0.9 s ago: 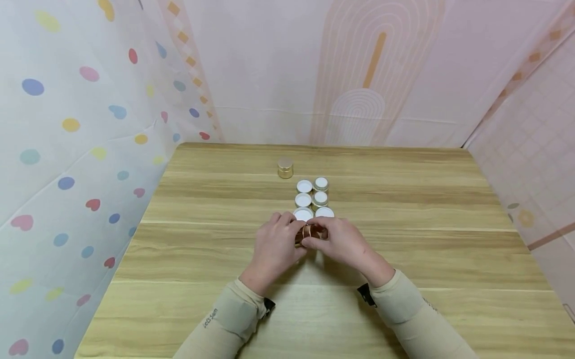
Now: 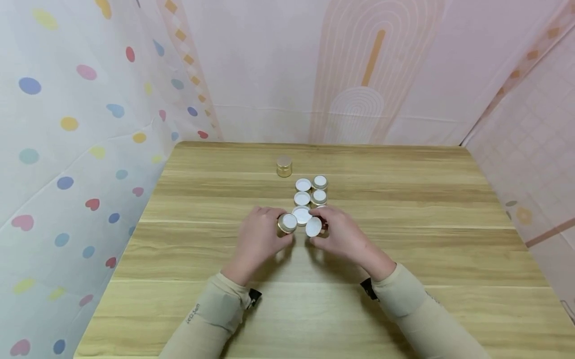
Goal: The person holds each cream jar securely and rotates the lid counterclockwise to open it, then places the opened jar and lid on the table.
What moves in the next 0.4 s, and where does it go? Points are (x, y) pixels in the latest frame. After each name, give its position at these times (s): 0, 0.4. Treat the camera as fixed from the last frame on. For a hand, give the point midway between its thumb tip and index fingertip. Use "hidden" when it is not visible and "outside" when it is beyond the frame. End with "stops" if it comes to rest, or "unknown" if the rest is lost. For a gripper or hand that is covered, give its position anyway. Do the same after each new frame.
gold cream jar with white inner seal: (287, 223) (256, 213)
gold jar lid with white lining: (315, 227) (282, 214)
left hand: (276, 224) (247, 213)
right hand: (297, 225) (265, 210)

